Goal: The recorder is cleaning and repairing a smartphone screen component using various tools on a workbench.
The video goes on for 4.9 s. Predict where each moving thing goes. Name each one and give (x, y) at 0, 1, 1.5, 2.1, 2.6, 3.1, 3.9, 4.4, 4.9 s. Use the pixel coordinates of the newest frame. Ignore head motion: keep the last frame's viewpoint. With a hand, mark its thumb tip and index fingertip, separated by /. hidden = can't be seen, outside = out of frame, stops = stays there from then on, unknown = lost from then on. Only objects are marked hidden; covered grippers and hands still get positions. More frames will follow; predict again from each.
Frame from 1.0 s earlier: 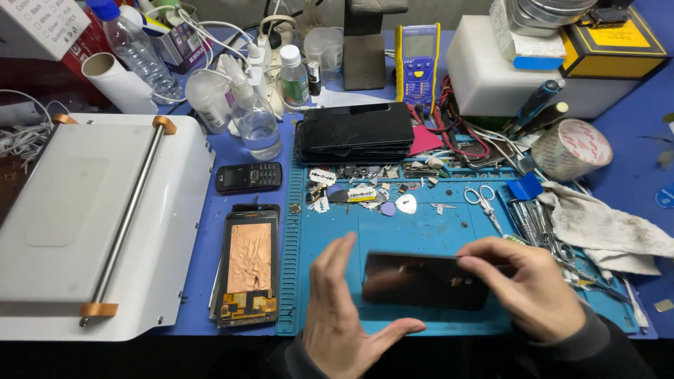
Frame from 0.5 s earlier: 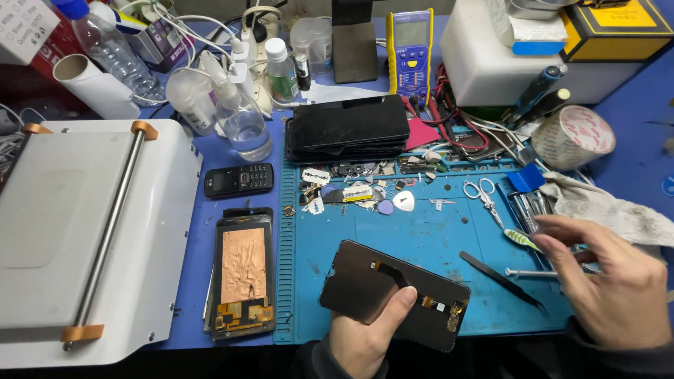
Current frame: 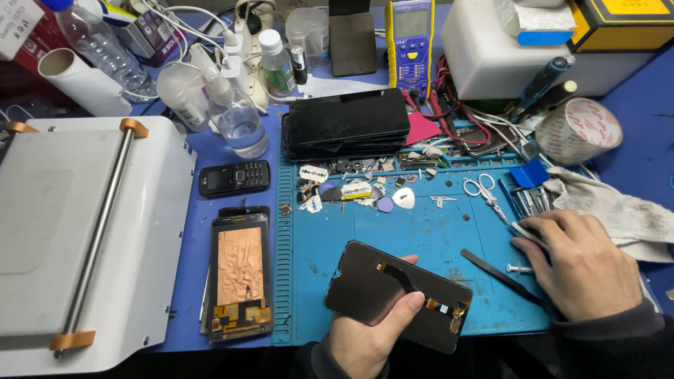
black smartphone display panel with flex cable: (398, 296) (383, 297) (388, 299) (399, 302) (402, 302) (373, 286) (453, 359) (445, 349) (450, 351)
short green and white toothbrush: (528, 234) (396, 261) (498, 283) (428, 219) (420, 274) (472, 298) (478, 301) (468, 276) (437, 283)
left hand: (417, 302)/(410, 263) (414, 307)/(419, 300) (407, 303)/(404, 296) (418, 312)/(417, 305) (426, 315)/(426, 302) (389, 283)/(364, 246) (440, 327)/(448, 310) (437, 326)/(442, 291) (441, 328)/(445, 297)
right hand: (521, 240)/(532, 224) (396, 276)/(405, 264) (504, 301)/(506, 289) (426, 245)/(443, 218) (425, 288)/(434, 279) (478, 317)/(473, 301) (476, 321)/(467, 304) (479, 292)/(476, 274) (457, 302)/(443, 281)

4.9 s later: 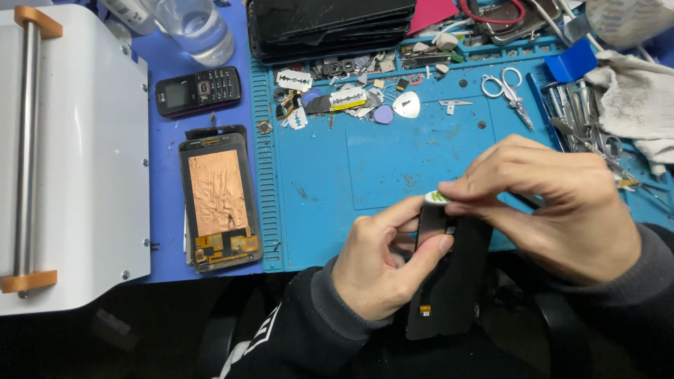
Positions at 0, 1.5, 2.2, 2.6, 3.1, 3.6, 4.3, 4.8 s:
black smartphone display panel with flex cable: (450, 270) (401, 243) (400, 258) (402, 268) (394, 226) (401, 201) (456, 224) (411, 214)
short green and white toothbrush: (440, 197) (507, 182) (451, 259) (446, 249) (548, 121) (534, 146) hidden hidden
left hand: (442, 246)/(449, 212) (379, 216)/(371, 161) (389, 202)/(386, 168) (394, 214)/(396, 173) (347, 188)/(337, 163) (354, 198)/(341, 180) (433, 318)/(439, 221) (420, 269)/(412, 248)
right hand: (462, 216)/(448, 194) (526, 199)/(519, 185) (464, 245)/(456, 251) (470, 232)/(457, 235) (573, 146)/(570, 128) (462, 226)/(471, 166) (504, 164)/(510, 141) (582, 129)/(466, 126)

